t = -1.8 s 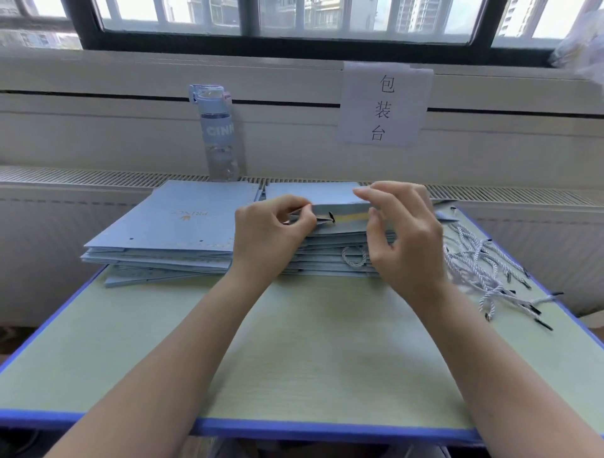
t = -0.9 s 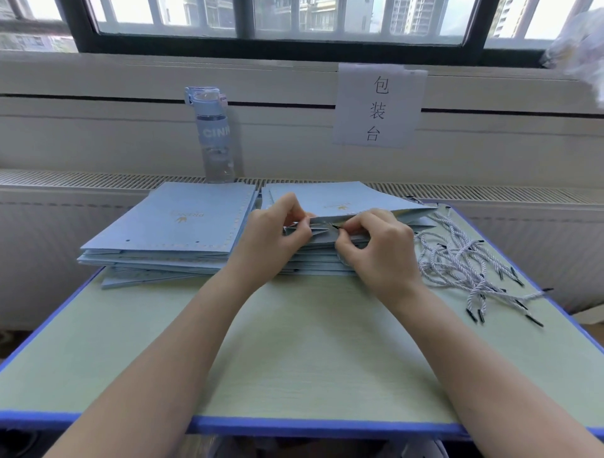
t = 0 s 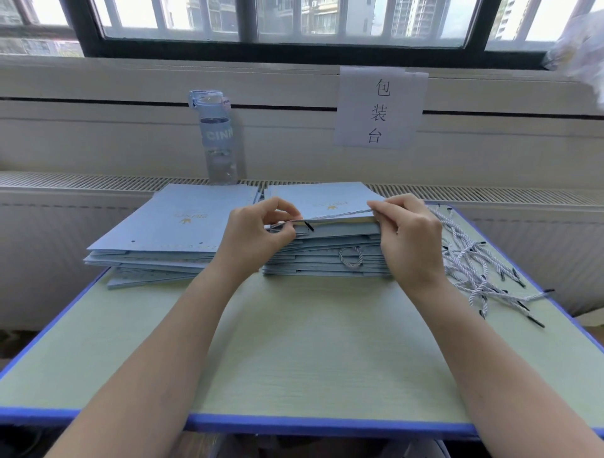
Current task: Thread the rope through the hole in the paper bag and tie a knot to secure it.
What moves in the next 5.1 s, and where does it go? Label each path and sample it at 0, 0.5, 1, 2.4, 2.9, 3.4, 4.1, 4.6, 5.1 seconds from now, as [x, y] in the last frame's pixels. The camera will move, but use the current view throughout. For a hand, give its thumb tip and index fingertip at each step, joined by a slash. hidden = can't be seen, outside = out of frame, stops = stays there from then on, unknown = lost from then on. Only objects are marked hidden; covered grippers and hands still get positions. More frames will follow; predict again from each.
light blue paper bag: [323, 202] [322, 197] [307, 205] [305, 203] [301, 210] [307, 211] [310, 210] [307, 206] [304, 202]
white twisted rope with black tips: [340, 215] [331, 207] [343, 203] [331, 215] [334, 228] [339, 235] [338, 241] [337, 237] [338, 228]
left hand: [289, 225]/[299, 217] [270, 203]/[274, 200] [237, 208]/[242, 196] [303, 230]/[311, 224] [322, 247]/[318, 245] [335, 250]/[330, 249] [330, 252]/[329, 249] [320, 226]/[317, 223] [333, 231]/[328, 227]
right hand: [381, 211]/[373, 200] [386, 207]/[380, 200] [412, 191]/[412, 189] [354, 215]/[360, 223] [342, 233]/[344, 237] [345, 238]/[349, 238] [346, 241]/[342, 242] [345, 230]/[336, 233] [353, 214]/[350, 231]

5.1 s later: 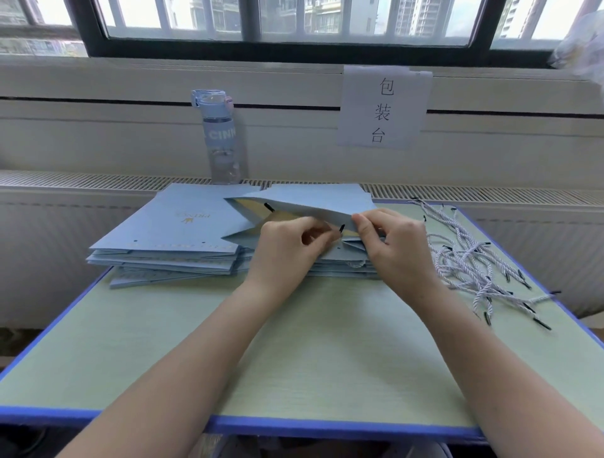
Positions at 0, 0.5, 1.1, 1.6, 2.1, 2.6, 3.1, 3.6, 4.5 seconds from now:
light blue paper bag: [307, 202] [311, 202] [317, 206] [314, 207] [318, 187] [345, 164] [332, 134] [343, 207] [340, 207]
white twisted rope with black tips: [341, 229] [338, 228] [331, 221] [347, 209] [350, 276] stops
left hand: [336, 231]/[331, 227] [334, 233]/[331, 224] [327, 235]/[323, 232] [330, 261]/[329, 240] [308, 224]/[310, 215] [343, 236]/[347, 214] [344, 227]/[329, 180] [335, 243]/[326, 225] [316, 229]/[312, 218]
right hand: [357, 214]/[354, 231] [367, 207]/[358, 206] [349, 230]/[351, 237] [372, 210]/[367, 217] [341, 222]/[358, 207] [381, 199]/[399, 173] [405, 190]/[398, 163] [344, 242]/[339, 232] [434, 258]/[425, 247]

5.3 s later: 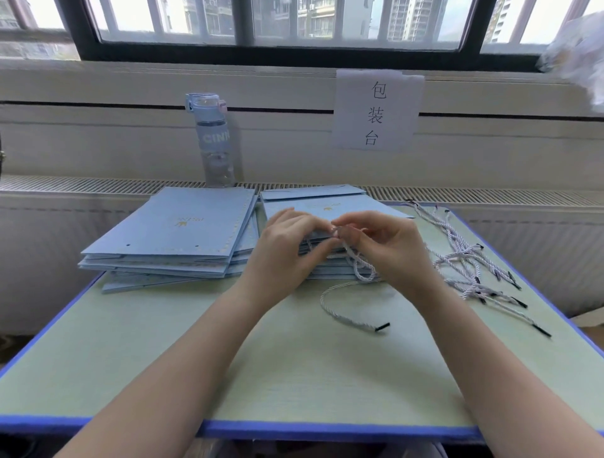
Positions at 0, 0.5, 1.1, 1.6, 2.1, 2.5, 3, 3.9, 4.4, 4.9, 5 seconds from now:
light blue paper bag: [328, 205] [328, 205] [328, 205] [340, 209] [344, 213] [343, 212] [342, 210] [339, 209] [335, 206] [342, 208] [341, 208]
white twisted rope with black tips: [338, 232] [373, 211] [332, 231] [338, 231] [335, 243] [335, 241] [338, 243] [330, 242] [322, 231] [344, 219] [343, 218]
left hand: [337, 238]/[330, 230] [317, 221]/[320, 217] [327, 225]/[316, 205] [331, 251]/[325, 239] [325, 260]/[327, 244] [329, 255]/[330, 249] [330, 253]/[329, 251] [316, 233]/[321, 235] [304, 216]/[316, 218] [308, 217]/[323, 219] [308, 217]/[321, 217]
right hand: [335, 227]/[329, 220] [420, 195]/[409, 190] [334, 232]/[327, 228] [349, 227]/[340, 220] [346, 240]/[332, 238] [342, 235]/[332, 234] [345, 237]/[331, 242] [345, 235]/[328, 231] [348, 219]/[347, 215] [331, 239]/[332, 235] [333, 235]/[333, 233]

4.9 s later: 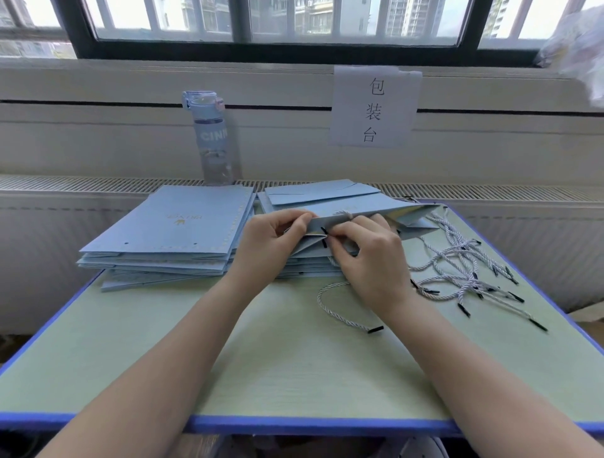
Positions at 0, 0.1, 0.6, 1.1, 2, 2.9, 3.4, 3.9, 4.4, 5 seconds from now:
light blue paper bag: [340, 204] [338, 204] [339, 205] [338, 206] [327, 206] [318, 205] [318, 205] [318, 205] [306, 210] [304, 215]
white twisted rope with black tips: [342, 215] [340, 215] [339, 221] [330, 235] [360, 205] [324, 214] [298, 208] [325, 196] [330, 207] [320, 216]
left hand: [305, 214]/[321, 216] [305, 214]/[319, 214] [308, 222]/[319, 219] [307, 224]/[318, 220] [293, 215]/[306, 213] [303, 207]/[308, 199] [253, 191]/[262, 182] [270, 207]/[297, 205] [313, 241]/[311, 237] [332, 260]/[329, 239]
right hand: [329, 236]/[330, 231] [331, 232]/[330, 230] [333, 235]/[331, 236] [333, 239]/[334, 243] [411, 213]/[392, 195] [349, 216]/[343, 208] [349, 231]/[341, 225] [355, 211]/[367, 217] [368, 210]/[368, 191] [341, 239]/[344, 240]

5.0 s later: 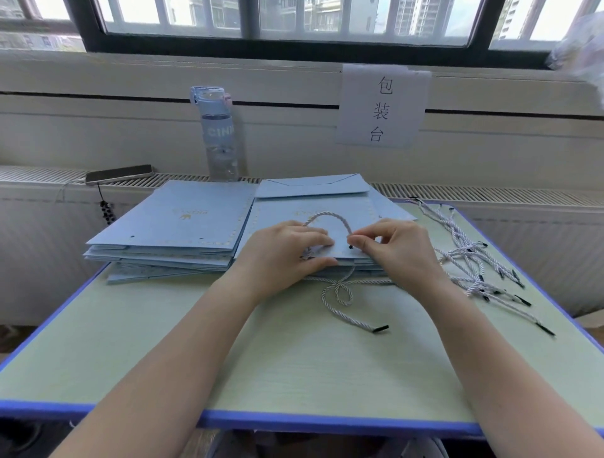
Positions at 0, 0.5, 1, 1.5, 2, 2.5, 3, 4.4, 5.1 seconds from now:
light blue paper bag: [311, 212] [311, 211] [309, 208] [313, 205] [315, 203] [320, 204] [319, 212] [333, 223] [328, 212]
white twisted rope with black tips: [327, 213] [329, 204] [324, 210] [320, 201] [320, 203] [330, 229] [342, 212] [369, 225] [348, 201]
left hand: [338, 258]/[335, 237] [333, 235]/[331, 236] [319, 222]/[319, 223] [339, 235]/[330, 231] [339, 237]/[334, 233] [326, 231]/[321, 224] [326, 229]/[324, 229] [306, 233]/[294, 217] [320, 225]/[306, 225]
right hand: [348, 237]/[350, 238] [358, 221]/[345, 216] [348, 231]/[339, 234] [351, 217]/[342, 221] [347, 219]/[339, 223] [353, 216]/[348, 221] [365, 213]/[360, 204] [403, 218]/[405, 206] [356, 248]/[342, 227]

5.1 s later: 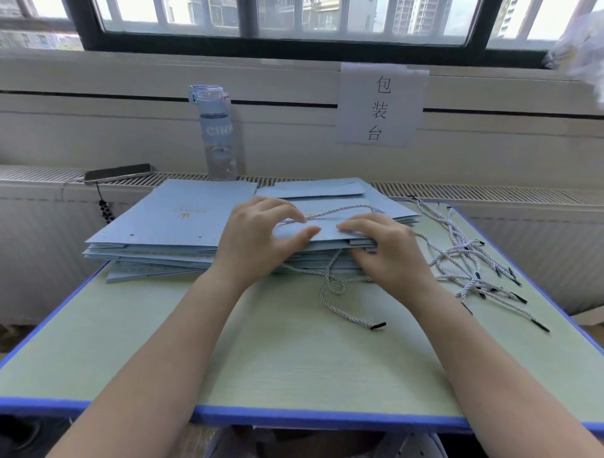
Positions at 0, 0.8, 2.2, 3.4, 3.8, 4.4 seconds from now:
light blue paper bag: [326, 210] [336, 197] [310, 135] [331, 192] [339, 193] [366, 189]
white twisted rope with black tips: [319, 272] [319, 272] [319, 272] [255, 194] [301, 220] [353, 258]
left hand: [318, 223]/[305, 224] [288, 208]/[286, 202] [304, 191]/[286, 189] [236, 170]/[238, 184] [249, 194]/[248, 172] [266, 206]/[266, 192]
right hand: [355, 246]/[340, 225] [363, 215]/[416, 167] [321, 233]/[328, 190] [403, 215]/[391, 196] [400, 211]/[396, 194] [413, 205]/[415, 199]

